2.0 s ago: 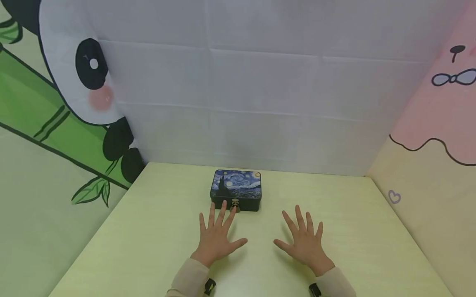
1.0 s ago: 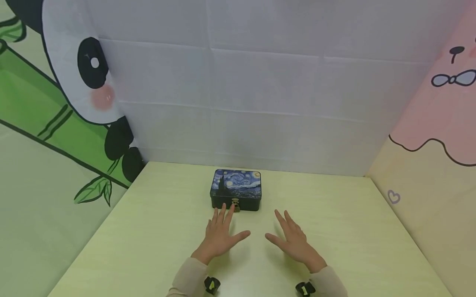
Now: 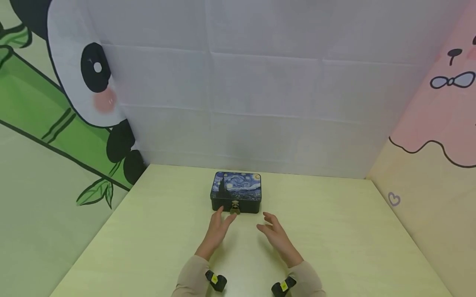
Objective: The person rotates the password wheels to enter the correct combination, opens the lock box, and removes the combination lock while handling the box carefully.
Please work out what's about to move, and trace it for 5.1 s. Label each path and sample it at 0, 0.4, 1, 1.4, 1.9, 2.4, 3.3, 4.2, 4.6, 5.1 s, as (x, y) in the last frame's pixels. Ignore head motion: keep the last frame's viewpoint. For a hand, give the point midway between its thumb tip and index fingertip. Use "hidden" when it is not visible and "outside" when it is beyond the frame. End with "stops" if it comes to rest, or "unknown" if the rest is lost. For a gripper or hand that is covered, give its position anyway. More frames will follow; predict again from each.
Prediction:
right hand: (254, 217) (248, 216) (238, 213) (235, 211) (234, 212) (234, 212) (230, 213) (227, 217) stops

